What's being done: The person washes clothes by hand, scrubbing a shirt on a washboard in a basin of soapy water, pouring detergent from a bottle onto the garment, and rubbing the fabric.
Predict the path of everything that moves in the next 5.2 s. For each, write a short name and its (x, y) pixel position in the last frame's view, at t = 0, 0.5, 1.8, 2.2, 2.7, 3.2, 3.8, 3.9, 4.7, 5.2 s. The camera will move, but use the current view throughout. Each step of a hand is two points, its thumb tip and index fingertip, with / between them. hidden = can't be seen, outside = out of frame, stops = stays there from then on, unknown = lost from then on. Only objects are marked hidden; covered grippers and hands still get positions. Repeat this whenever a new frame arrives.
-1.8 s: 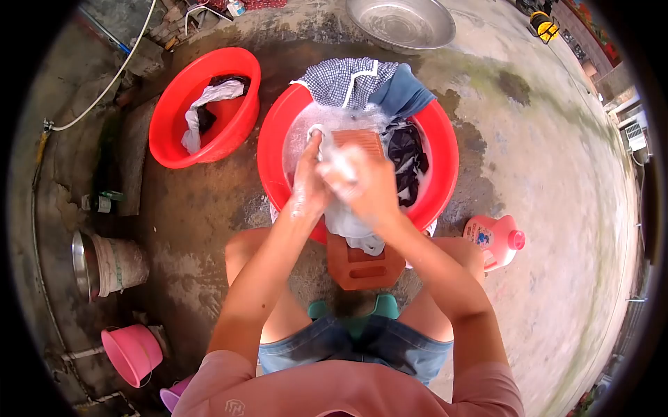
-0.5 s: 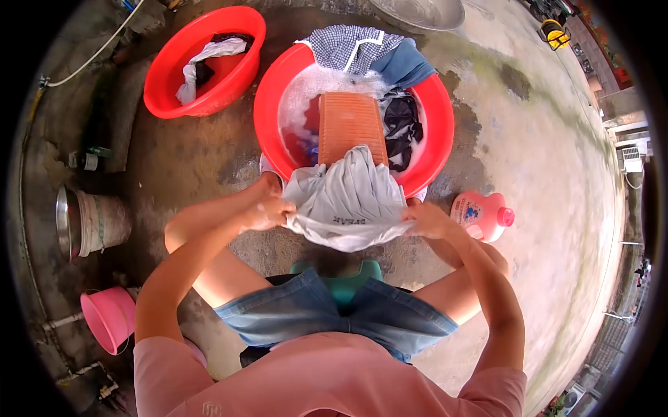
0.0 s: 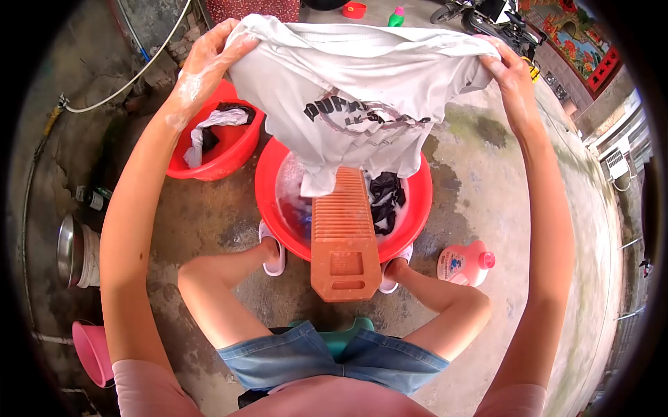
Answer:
light grey printed T-shirt: (355, 94) (336, 230) (343, 210) (343, 212) (332, 216) (347, 190) (344, 195) (339, 199) (335, 219) (351, 207)
left hand: (252, 45)/(258, 41) (293, 289)/(301, 280) (365, 252)/(364, 230) (364, 261)/(364, 238) (367, 292)/(371, 267) (355, 221)/(353, 202) (355, 222)/(353, 203) (357, 224)/(353, 207) (343, 260)/(339, 240) (362, 225)/(356, 207)
right hand: (480, 61)/(471, 47) (394, 288)/(388, 288) (493, 246)/(491, 246) (385, 255)/(384, 257) (423, 278)/(424, 280) (390, 189)/(378, 189) (379, 195)/(376, 203) (361, 209)/(362, 224) (470, 240)/(470, 235) (484, 243)/(478, 251)

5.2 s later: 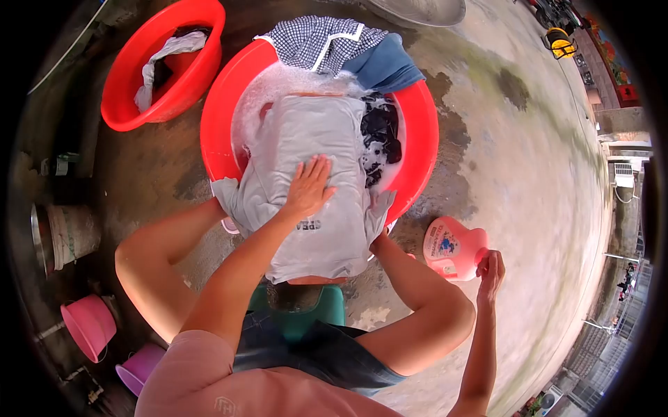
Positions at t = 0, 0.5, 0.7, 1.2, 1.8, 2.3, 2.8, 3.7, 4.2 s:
light grey printed T-shirt: (310, 186) (308, 155) (298, 154) (249, 199) (301, 203) (296, 192) (295, 185) stops
pink detergent bottle: (454, 249) (454, 249) (454, 249) (454, 249) (454, 249) (461, 238) (421, 235) (401, 226) (472, 220)
pink detergent bottle cap: (483, 257) (483, 257) (483, 257) (483, 257) (483, 257) (493, 225) (365, 193) (352, 169) (362, 176)
left hand: (334, 192)/(329, 165) (309, 183)/(301, 158) (309, 182)/(300, 158) (307, 178)/(323, 175) (323, 266)/(322, 240) (323, 272)/(327, 247) (309, 176)/(334, 173) (311, 161)/(335, 159) (333, 172)/(352, 177)
right hand: (491, 254)/(480, 261) (379, 150)/(368, 147) (384, 146)/(375, 146) (283, 162)/(280, 186) (470, 291)/(471, 286) (458, 250)/(457, 249) (427, 255)/(450, 228) (394, 236)/(417, 212) (497, 243)/(497, 240)

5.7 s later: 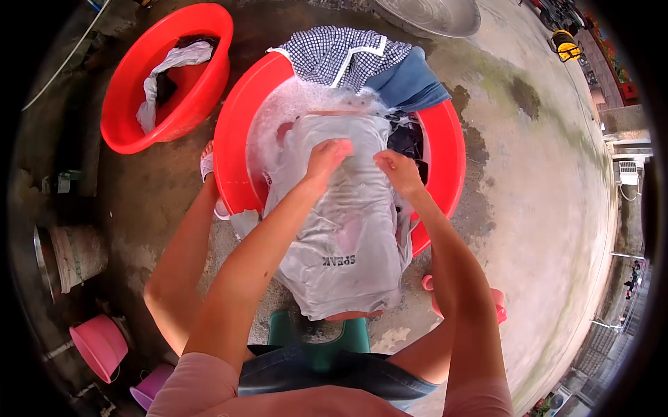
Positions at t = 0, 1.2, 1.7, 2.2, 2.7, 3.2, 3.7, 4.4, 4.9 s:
light grey printed T-shirt: (336, 219) (337, 244) (337, 247) (331, 257) (328, 254) (332, 226) (327, 254) (335, 240) (337, 242)
left hand: (337, 140)/(345, 143) (314, 194)/(323, 184) (328, 205)/(332, 190) (319, 253)/(323, 245) (319, 268)/(321, 254) (304, 177)/(298, 168) (344, 244)/(339, 235) (338, 173)/(331, 169) (342, 193)/(337, 186)
right hand: (380, 164)/(378, 158) (378, 221)/(381, 215) (350, 192)/(353, 180) (350, 265)/(351, 255) (346, 267)/(345, 254) (368, 178)/(366, 160) (346, 240)/(350, 232) (355, 170)/(363, 169) (350, 182)/(354, 182)

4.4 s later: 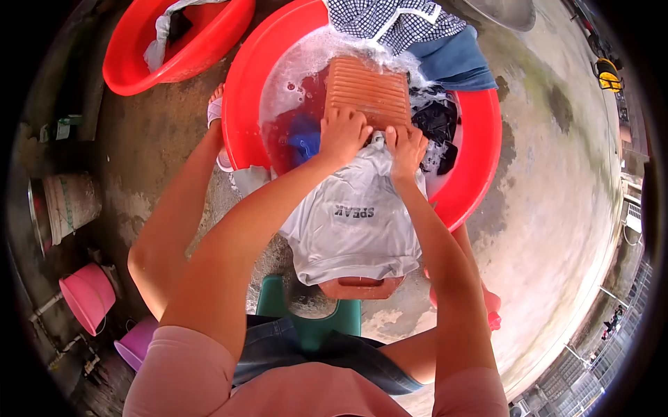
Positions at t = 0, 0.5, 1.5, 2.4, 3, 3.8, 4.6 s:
light grey printed T-shirt: (350, 214) (352, 217) (341, 218) (336, 212) (346, 189) (333, 229) (336, 251)
left hand: (368, 139)/(360, 133) (368, 163)/(364, 154) (363, 198)/(359, 187) (354, 180)/(353, 175) (328, 246)/(321, 215) (312, 209)/(301, 202) (265, 222)/(259, 196)
right hand: (386, 140)/(394, 141) (381, 153)/(383, 153) (367, 196)/(368, 187) (369, 186)/(370, 182) (384, 259)/(400, 235) (385, 258)/(387, 257) (414, 272)/(427, 240)

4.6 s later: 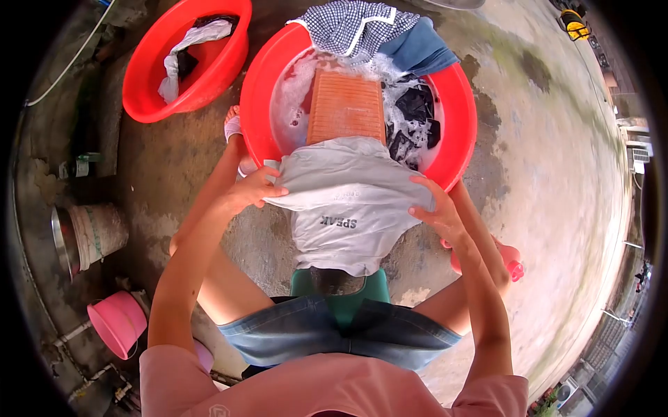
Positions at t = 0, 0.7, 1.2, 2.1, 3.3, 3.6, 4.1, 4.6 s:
light grey printed T-shirt: (344, 203) (339, 221) (341, 183) (338, 196) (338, 194) (341, 187) (338, 210) (360, 183)
left hand: (285, 190)/(278, 177) (293, 197)/(280, 193) (317, 121)/(316, 111) (336, 170)/(336, 162) (353, 165)/(340, 155) (345, 131)/(338, 136) (251, 124)/(292, 119) (328, 70)/(350, 69)
right hand: (413, 209)/(416, 179) (389, 218)/(391, 207) (390, 107)/(395, 101) (353, 170)/(352, 159) (356, 160)/(360, 155) (353, 129)/(361, 134) (442, 202)/(422, 146) (335, 99)/(352, 94)

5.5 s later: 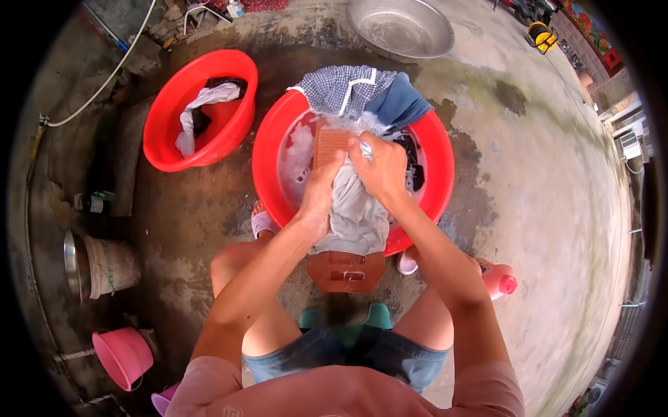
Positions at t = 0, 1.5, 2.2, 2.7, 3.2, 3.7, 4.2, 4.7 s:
light grey printed T-shirt: (355, 203) (354, 220) (352, 201) (342, 190) (357, 209) (340, 209) (357, 187) (332, 193)
left hand: (333, 151)/(355, 159) (325, 151)/(342, 151) (330, 156)/(339, 158) (293, 139)/(310, 144) (337, 154)/(353, 151) (305, 174)/(315, 171) (280, 136)/(318, 132) (340, 167)/(360, 164)
right hand: (349, 145)/(358, 154) (326, 172)/(325, 168) (364, 143)/(361, 156) (364, 160)/(369, 154) (341, 149)/(351, 158) (369, 201)/(363, 182) (426, 136)/(386, 128) (324, 184)/(336, 174)

